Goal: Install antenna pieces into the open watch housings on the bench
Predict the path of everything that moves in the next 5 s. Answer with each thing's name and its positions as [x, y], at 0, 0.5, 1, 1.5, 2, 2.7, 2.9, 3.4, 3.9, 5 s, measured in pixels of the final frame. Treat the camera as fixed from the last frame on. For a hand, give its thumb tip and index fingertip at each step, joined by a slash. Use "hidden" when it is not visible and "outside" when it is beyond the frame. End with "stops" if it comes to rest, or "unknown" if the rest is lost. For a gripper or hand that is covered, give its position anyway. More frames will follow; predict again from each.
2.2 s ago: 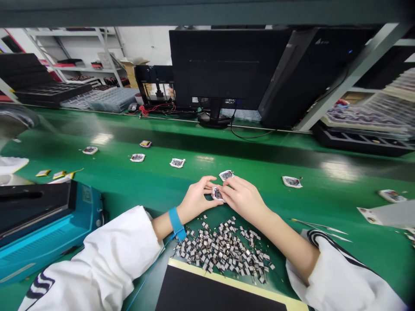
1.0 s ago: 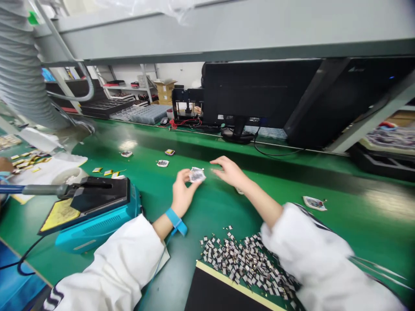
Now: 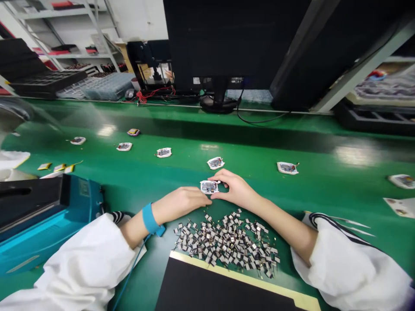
white open watch housing: [209, 187] [212, 190] [210, 189] [210, 188] [210, 188] [210, 188] [211, 186] [214, 189] [216, 189] [219, 189]
small black pressing tool: hidden hidden hidden hidden hidden hidden hidden [229, 204] hidden [225, 186]
left hand: [207, 206]/[215, 207] [213, 191]/[217, 189] [214, 193]/[216, 191] [215, 193]/[215, 191] [215, 192]/[215, 191] [215, 193]/[215, 192] [214, 193]/[214, 192] [215, 192]/[214, 194] [213, 192]/[213, 194] [213, 192]/[210, 196]
right hand: [211, 197]/[208, 181] [212, 197]/[209, 182] [213, 194]/[211, 182] [213, 196]/[210, 181] [212, 195]/[211, 180] [212, 198]/[211, 183] [216, 191]/[214, 179] [232, 191]/[229, 189] [230, 200]/[227, 200] [222, 188]/[230, 191]

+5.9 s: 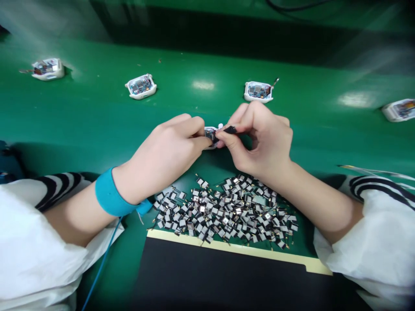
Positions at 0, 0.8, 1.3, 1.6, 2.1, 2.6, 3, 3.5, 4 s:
white open watch housing: [211, 137] [212, 142] [211, 147] [210, 146] [212, 149] [216, 145] [211, 141] stops
small black pressing tool: [228, 130] [265, 107] hidden hidden hidden hidden hidden hidden hidden
left hand: [209, 144]/[206, 149] [206, 147]/[221, 127] [211, 158]/[228, 111] [214, 162]/[222, 100] [215, 164]/[221, 109] [217, 161]/[215, 105] [217, 160]/[210, 118] [218, 161]/[208, 113] [216, 163]/[207, 116]
right hand: [220, 131]/[234, 140] [254, 116]/[259, 114] [220, 150]/[224, 151] [220, 144]/[221, 143] [214, 140]/[217, 144] [220, 134]/[214, 138] [214, 133]/[215, 140] [216, 137]/[214, 136] [210, 132]/[218, 137]

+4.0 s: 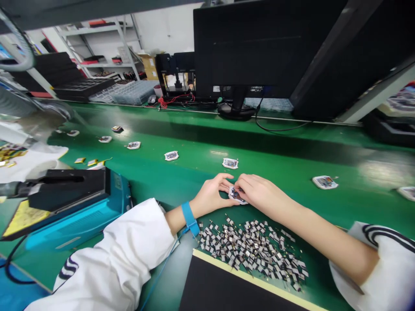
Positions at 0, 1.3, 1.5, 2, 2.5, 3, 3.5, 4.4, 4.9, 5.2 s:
white open watch housing: [236, 195] [229, 193] [229, 191] [227, 191] [154, 155] [168, 153] stops
white open watch housing: [171, 155] [171, 155] [171, 155] [171, 155] [187, 159] [201, 161] [228, 190] stops
white open watch housing: [230, 163] [230, 163] [230, 163] [230, 163] [230, 163] [230, 163] [230, 163] [235, 165] [252, 182] [264, 196]
left hand: [241, 207]/[234, 180] [237, 205]/[227, 181] [236, 204]/[225, 180] [233, 203]/[224, 180] unknown
right hand: [236, 188]/[240, 192] [230, 188]/[231, 188] [231, 185]/[230, 187] [229, 189]/[226, 191] [150, 154]/[152, 150] [196, 160]/[197, 155] [209, 166]/[210, 151] [232, 173]/[233, 169] [230, 206]/[224, 190] [230, 210]/[224, 197]

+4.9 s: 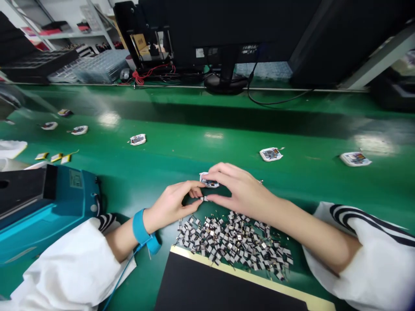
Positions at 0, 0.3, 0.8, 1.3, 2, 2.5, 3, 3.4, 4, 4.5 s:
white open watch housing: [237, 170] [249, 184] stops
left hand: [201, 201]/[207, 187] [202, 202]/[204, 192] [203, 188]/[207, 181] [209, 186]/[214, 183] [210, 187]/[217, 183] [210, 186]/[215, 184] [209, 184]/[214, 184] [211, 186]/[214, 185] stops
right hand: [211, 198]/[204, 181] [211, 202]/[204, 188] [220, 196]/[216, 174] [214, 189]/[212, 174] [213, 189]/[211, 176] [213, 188]/[212, 178] stops

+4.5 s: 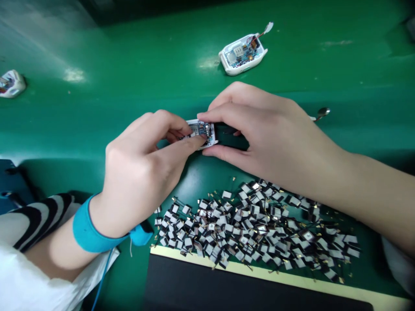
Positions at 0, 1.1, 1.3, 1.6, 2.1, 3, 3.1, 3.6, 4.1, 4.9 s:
white open watch housing: [202, 134] [195, 134] [195, 134] [193, 135] [191, 139] [210, 149] [213, 150] [193, 149] hidden hidden
small black pressing tool: hidden [255, 143] [247, 123] [232, 118] [221, 133] hidden hidden hidden hidden hidden
left hand: [199, 147]/[201, 141] [203, 145]/[201, 145] [199, 147]/[202, 146] [196, 147]/[199, 148] [193, 146]/[199, 153] [211, 160]/[217, 78] [214, 163]/[222, 87] [202, 162]/[197, 98] [206, 175]/[194, 108] [203, 176]/[172, 128]
right hand: [209, 149]/[205, 127] [239, 158]/[235, 141] [233, 139]/[233, 132] [217, 129]/[235, 134] [214, 134]/[229, 149] [228, 144]/[226, 147] [232, 143]/[224, 148] [230, 130]/[217, 136] [209, 148]/[204, 143] [201, 120]/[202, 127]

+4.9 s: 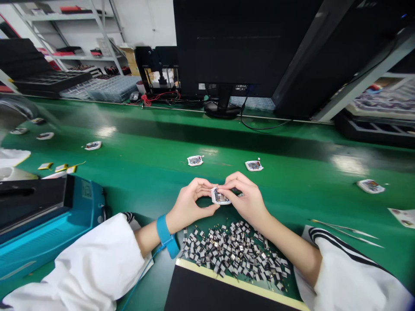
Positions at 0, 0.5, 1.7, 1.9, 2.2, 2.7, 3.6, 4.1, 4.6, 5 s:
white open watch housing: [220, 196] [220, 199] [170, 160] stops
white open watch housing: [195, 161] [195, 161] [206, 169] [219, 197] [225, 200] [232, 201] [234, 202] [234, 203] [236, 204] [231, 204]
small black pressing tool: hidden hidden hidden hidden hidden hidden [234, 197] [234, 197] [234, 195] [245, 201]
left hand: [219, 209]/[211, 189] [220, 211]/[213, 192] [209, 202]/[216, 202] [229, 230]/[227, 227] [221, 219]/[222, 223] [221, 207]/[223, 206] [219, 204]/[224, 206] [221, 205]/[226, 207] [225, 205]/[225, 207] [224, 207]/[223, 208]
right hand: [220, 189]/[220, 191] [222, 195]/[221, 195] [203, 177]/[205, 167] [217, 204]/[220, 197] [225, 211]/[224, 205] [225, 211]/[223, 196] [225, 211]/[223, 198] [225, 212]/[223, 198] [230, 202]/[225, 196] [240, 205]/[240, 201]

